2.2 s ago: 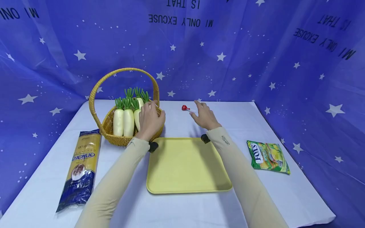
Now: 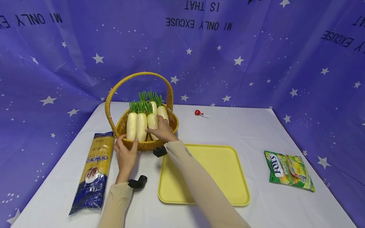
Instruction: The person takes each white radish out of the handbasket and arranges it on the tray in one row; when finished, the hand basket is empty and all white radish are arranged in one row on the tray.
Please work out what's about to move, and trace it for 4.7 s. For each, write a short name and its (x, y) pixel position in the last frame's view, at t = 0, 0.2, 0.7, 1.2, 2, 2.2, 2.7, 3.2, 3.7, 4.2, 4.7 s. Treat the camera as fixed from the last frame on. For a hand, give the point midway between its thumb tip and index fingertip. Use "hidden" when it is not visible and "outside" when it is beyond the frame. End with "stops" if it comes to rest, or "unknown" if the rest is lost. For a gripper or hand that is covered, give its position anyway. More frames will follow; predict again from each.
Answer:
white radish with green top: (153, 125) (153, 125) (152, 125) (152, 125) (151, 122) (154, 120) (175, 134) (173, 164) (168, 173) (166, 174) (168, 177)
right hand: (150, 121) (149, 123) (149, 125) (150, 124) (151, 117) (155, 114) (177, 129) (173, 158) (166, 166) (167, 163) (167, 158)

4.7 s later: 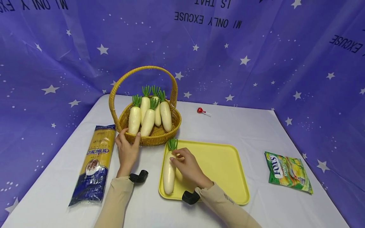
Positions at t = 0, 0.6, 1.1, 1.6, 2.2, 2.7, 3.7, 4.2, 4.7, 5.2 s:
white radish with green top: (148, 123) (148, 123) (148, 123) (148, 123) (147, 122) (147, 122) (146, 119) (147, 116) (153, 119) (183, 153)
right hand: (170, 155) (160, 129) (151, 112) (151, 111) (148, 115) (146, 118) (147, 118) (149, 112) (155, 116) (185, 148)

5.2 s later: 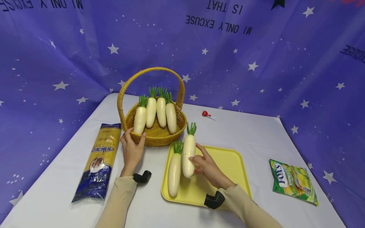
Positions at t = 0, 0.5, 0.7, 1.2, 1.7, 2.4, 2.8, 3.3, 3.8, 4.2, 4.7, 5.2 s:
white radish with green top: (189, 155) (189, 172) (188, 173) (185, 176) stops
right hand: (191, 150) (190, 167) (190, 168) (192, 170) (192, 162) (177, 124) (167, 109) (168, 111) (165, 114) (167, 116) (167, 116) (165, 114)

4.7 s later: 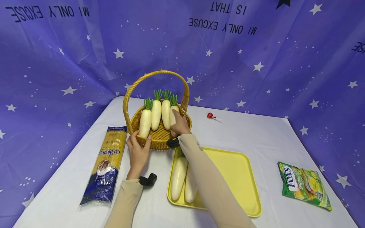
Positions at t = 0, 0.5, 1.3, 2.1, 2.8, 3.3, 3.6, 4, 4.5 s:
white radish with green top: (174, 120) (172, 120) (174, 118) (211, 167) (206, 180) stops
right hand: (172, 118) (169, 116) (176, 114) (213, 163) (206, 177) (203, 175) (203, 174) (204, 167) (204, 153)

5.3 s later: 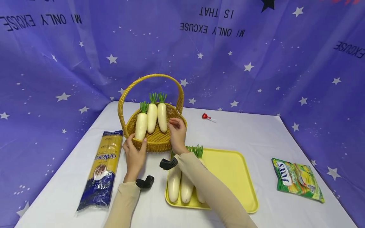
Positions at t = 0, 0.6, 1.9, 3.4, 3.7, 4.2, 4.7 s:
white radish with green top: (162, 117) (162, 117) (162, 117) (178, 123) (200, 143) (214, 176) (214, 179)
right hand: (169, 121) (163, 115) (155, 122) (179, 128) (200, 149) (214, 180) (214, 180)

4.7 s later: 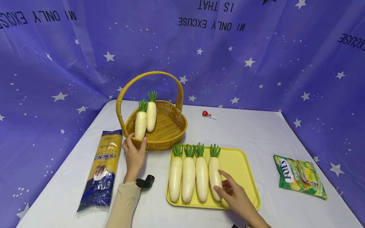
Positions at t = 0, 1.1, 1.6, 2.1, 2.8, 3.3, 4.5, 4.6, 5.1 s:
right hand: (215, 179) (193, 146) (169, 121) (152, 109) (146, 118) (144, 117) (147, 113) (146, 114) (147, 117)

